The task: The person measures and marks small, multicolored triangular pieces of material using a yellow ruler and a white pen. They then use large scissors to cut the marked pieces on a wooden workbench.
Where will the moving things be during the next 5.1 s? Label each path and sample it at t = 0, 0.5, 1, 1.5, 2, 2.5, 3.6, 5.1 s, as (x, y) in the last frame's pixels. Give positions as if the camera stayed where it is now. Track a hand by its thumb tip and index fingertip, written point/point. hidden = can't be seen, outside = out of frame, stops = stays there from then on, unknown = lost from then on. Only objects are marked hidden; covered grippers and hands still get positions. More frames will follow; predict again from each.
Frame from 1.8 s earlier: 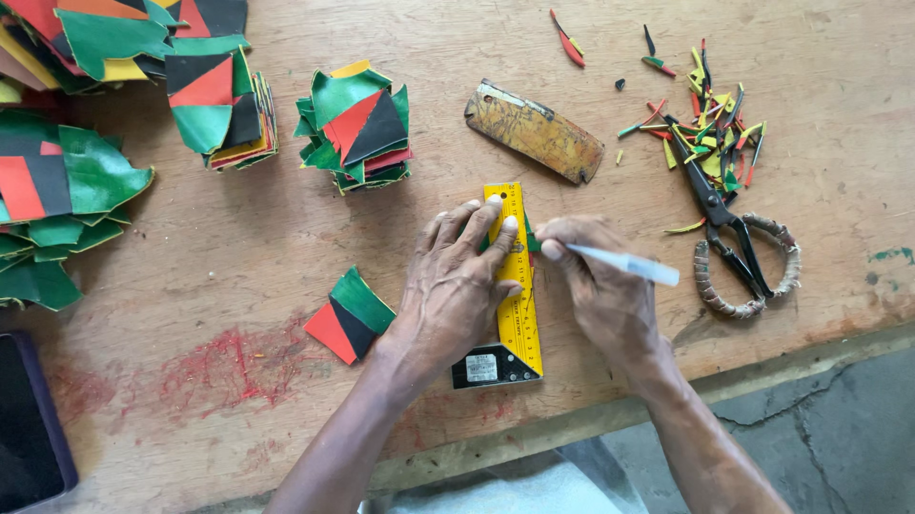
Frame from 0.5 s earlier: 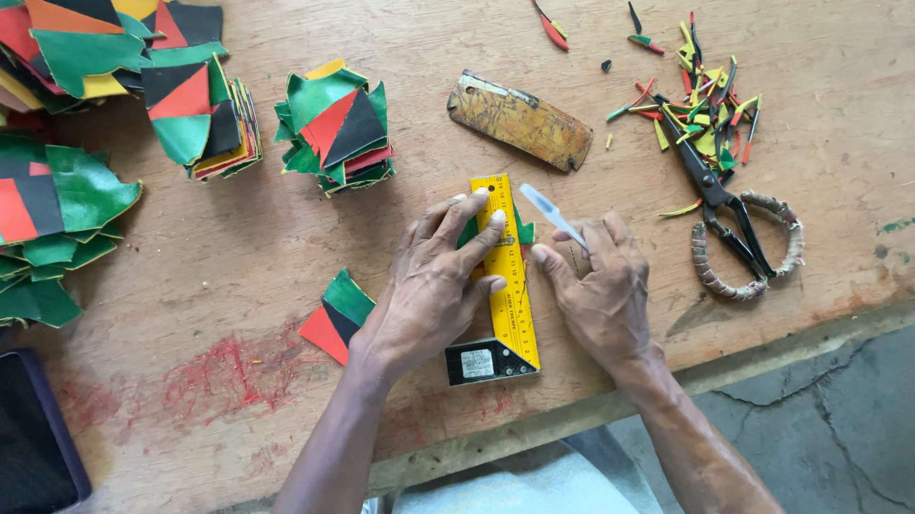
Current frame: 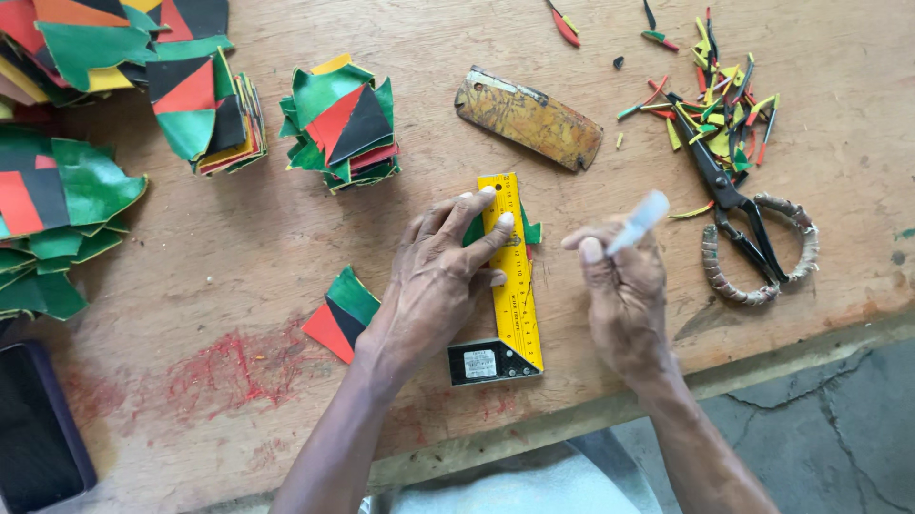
yellow try square ruler: (510, 286) (512, 286) (518, 289) (618, 289) (627, 266) stops
white pen: (633, 228) (624, 272) (535, 306) (540, 318) (541, 243) (597, 203) stops
green, red and yellow striped piece: (528, 233) (529, 233) (534, 233) (488, 235) (504, 280) (488, 270) (484, 289) (487, 290)
left hand: (501, 275)/(509, 224) (501, 278)/(517, 227) (498, 263)/(508, 204) (483, 249)/(466, 214) (525, 282)/(511, 249) (509, 259)/(498, 236) (512, 266)/(514, 256) (501, 254)/(504, 251)
right hand: (575, 250)/(562, 245) (555, 269)/(550, 259) (539, 322)/(527, 306) (551, 364)/(574, 301) (553, 271)/(551, 254) (545, 257)/(539, 245) (523, 261)/(522, 258) (506, 255)/(516, 261)

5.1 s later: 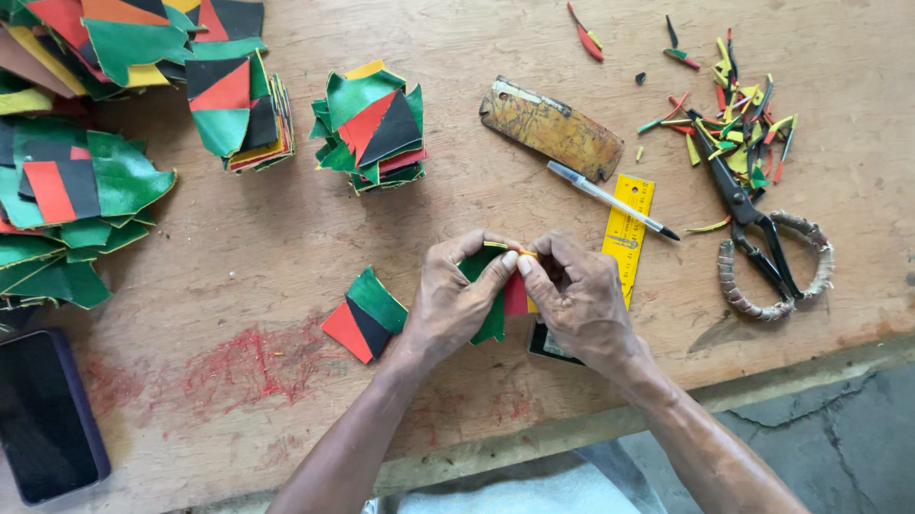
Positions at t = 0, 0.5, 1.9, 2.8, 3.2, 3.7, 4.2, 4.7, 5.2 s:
yellow try square ruler: (619, 271) (619, 271) (587, 272) (574, 283) (612, 285) stops
white pen: (612, 200) (610, 191) (544, 373) (535, 407) (610, 301) (570, 169) (573, 196) stops
green, red and yellow striped piece: (500, 290) (501, 262) (524, 241) (521, 244) (528, 237) (510, 219) stops
worn brownish template plate: (550, 128) (550, 128) (550, 128) (550, 128) (550, 128) (532, 191) (539, 204) stops
left hand: (515, 255)/(519, 253) (491, 245)/(470, 200) (511, 277)/(496, 189) (508, 288)/(513, 199) (504, 231)/(508, 209) (509, 249)/(502, 190) (509, 260)/(500, 192) stops
right hand: (520, 256)/(530, 262) (609, 208)/(626, 173) (571, 382)/(563, 332) (562, 399)/(549, 346) (610, 308)/(621, 252) (556, 215)/(558, 158) (567, 237)/(557, 179) (559, 239)/(561, 179) (560, 239)/(565, 181)

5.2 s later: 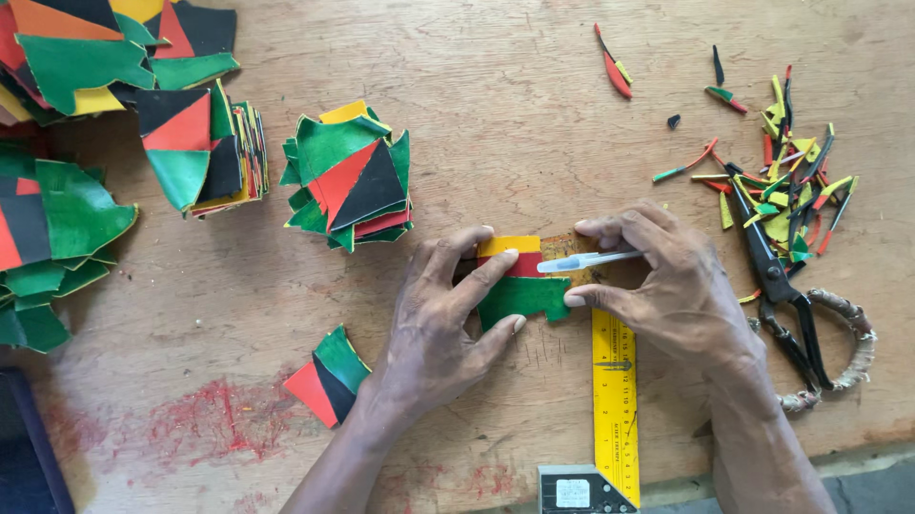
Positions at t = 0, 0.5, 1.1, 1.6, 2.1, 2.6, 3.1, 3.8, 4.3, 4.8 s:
yellow try square ruler: (615, 395) (615, 395) (631, 390) (651, 406) (577, 400) (554, 403) (553, 399) (554, 395) (554, 399) (545, 400)
white pen: (592, 260) (591, 259) (584, 440) (607, 478) (532, 498) (504, 496) (501, 495) (502, 497) (682, 498) (683, 313)
green, red and yellow striped piece: (518, 281) (515, 278) (532, 257) (561, 226) (526, 333) (562, 345) (561, 343) (564, 343) (563, 338) (561, 336)
worn brownish template plate: (549, 256) (548, 254) (571, 248) (559, 168) (551, 170) stops
left hand: (513, 324)/(509, 253) (517, 324)/(512, 258) (529, 302)/(540, 254) (557, 274)/(555, 192) (518, 369)/(527, 297) (510, 365)/(529, 312) (508, 363)/(529, 310) (526, 386)/(528, 309) (534, 382)/(524, 303) (533, 383)/(538, 315)
right hand: (570, 300)/(582, 231) (567, 286)/(583, 237) (600, 504)/(591, 413) (625, 511)/(622, 453) (549, 496)/(547, 447) (533, 487)/(510, 442) (531, 482)/(506, 440) (534, 480)/(505, 442) (605, 471)/(588, 441) (602, 305)/(598, 293)

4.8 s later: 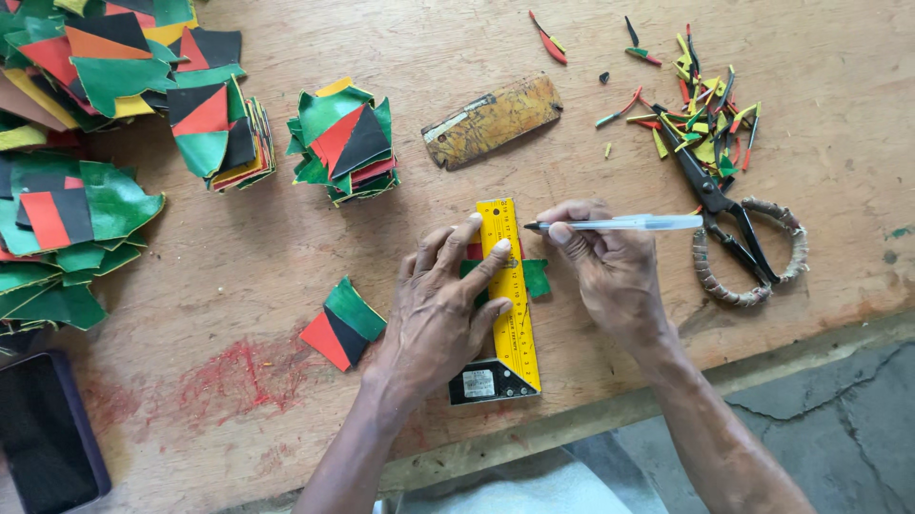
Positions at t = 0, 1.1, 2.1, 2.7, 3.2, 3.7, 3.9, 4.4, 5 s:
yellow try square ruler: (509, 293) (508, 294) (512, 300) (612, 271) (609, 267) (613, 269) (617, 270) (615, 263) (620, 259)
white pen: (615, 224) (603, 263) (481, 404) (574, 354) (569, 345) (584, 344) (586, 345) (576, 346) (576, 351)
green, red and yellow striped piece: (528, 276) (530, 277) (491, 283) (503, 272) (356, 134) stops
green, black and orange-red piece: (343, 324) (343, 324) (343, 324) (343, 324) (343, 324) (351, 327) (432, 316) (477, 301) (510, 118)
worn brownish template plate: (492, 121) (492, 121) (492, 121) (492, 121) (492, 121) (492, 121) (492, 121) (492, 121) (531, 111)
left hand: (506, 310)/(503, 250) (508, 308)/(504, 251) (486, 291)/(484, 234) (500, 309)/(474, 236) (307, 146)/(277, 79) (380, 366)/(324, 292) (444, 330)/(384, 271) (476, 353)/(474, 275) (527, 149)/(495, 87)
right hand: (552, 230)/(548, 222) (542, 263)/(539, 249) (510, 418)/(498, 358) (568, 368)/(581, 316) (559, 362)/(575, 315) (564, 375)/(576, 311) (565, 365)/(577, 308) (569, 362)/(579, 304) (574, 359)/(584, 306)

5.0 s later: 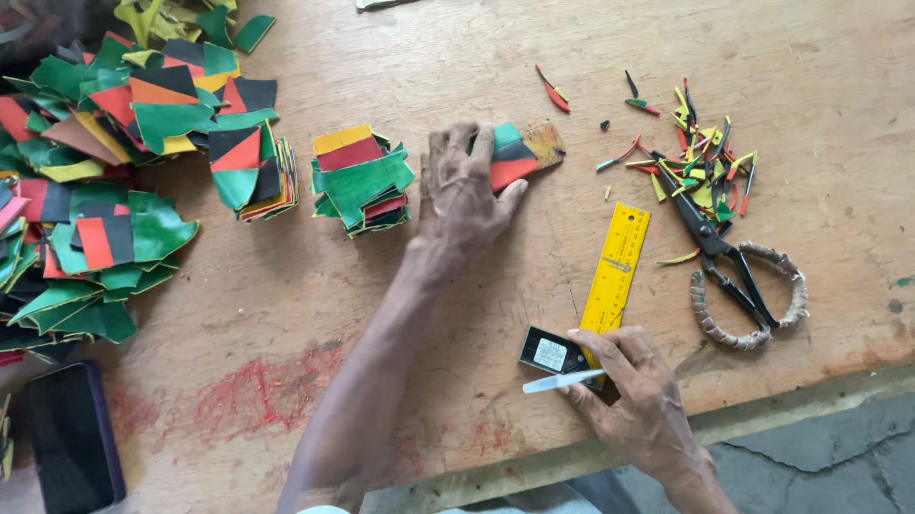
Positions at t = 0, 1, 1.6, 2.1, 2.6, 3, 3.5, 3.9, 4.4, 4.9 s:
yellow try square ruler: (610, 290) (606, 285) (609, 284) (597, 286) (573, 313) (523, 324) stops
white pen: (568, 378) (566, 386) (564, 379) (558, 385) (544, 439) (514, 451) stops
green, black and orange-red piece: (509, 154) (500, 248) (514, 173) (508, 263) (513, 291) (497, 287) stops
worn brownish template plate: (526, 150) (534, 241) (534, 158) (499, 172) stops
left hand: (523, 184)/(493, 128) (481, 277)/(496, 227) (506, 208)/(500, 163) (501, 323)/(493, 281) (496, 333)/(499, 285) (492, 328)/(498, 279) stops
right hand: (566, 386)/(575, 334) (558, 387)/(571, 329) (562, 382)/(574, 326) (564, 388)/(567, 334) (562, 414)/(549, 367) (546, 435)/(515, 388) stops

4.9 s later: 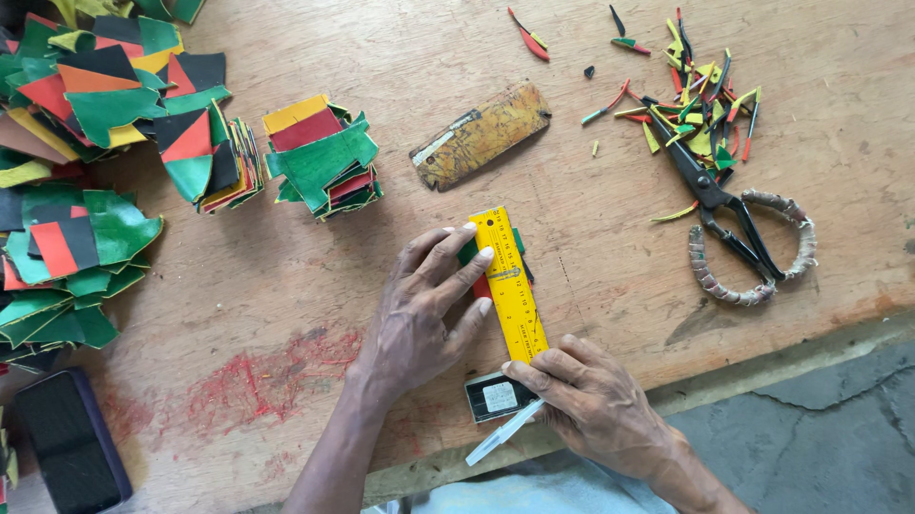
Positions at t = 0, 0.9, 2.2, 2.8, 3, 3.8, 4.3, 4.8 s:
yellow try square ruler: (513, 301) (511, 302) (511, 307) (596, 275) (591, 279) (583, 270) (505, 309) (503, 307)
white pen: (508, 430) (606, 240) (613, 338) (562, 368) (569, 368) (577, 398) (499, 454) (497, 449)
green, black and orange-red piece: (485, 267) (483, 271) (483, 274) (508, 304) (510, 313) (490, 278) (513, 276) (513, 275)
left hand: (485, 308)/(486, 256) (506, 309)/(499, 253) (504, 311)/(498, 255) (490, 325)/(460, 254) (462, 343)/(521, 297) (501, 323)/(481, 271) (475, 314)/(478, 251) (474, 315)/(485, 258)
right hand: (542, 407)/(506, 365) (542, 243)/(535, 230) (548, 321)/(543, 306) (555, 390)/(564, 334) (559, 392)/(563, 329) (583, 378)/(560, 333) (522, 424)/(496, 375) (514, 424)/(496, 371)

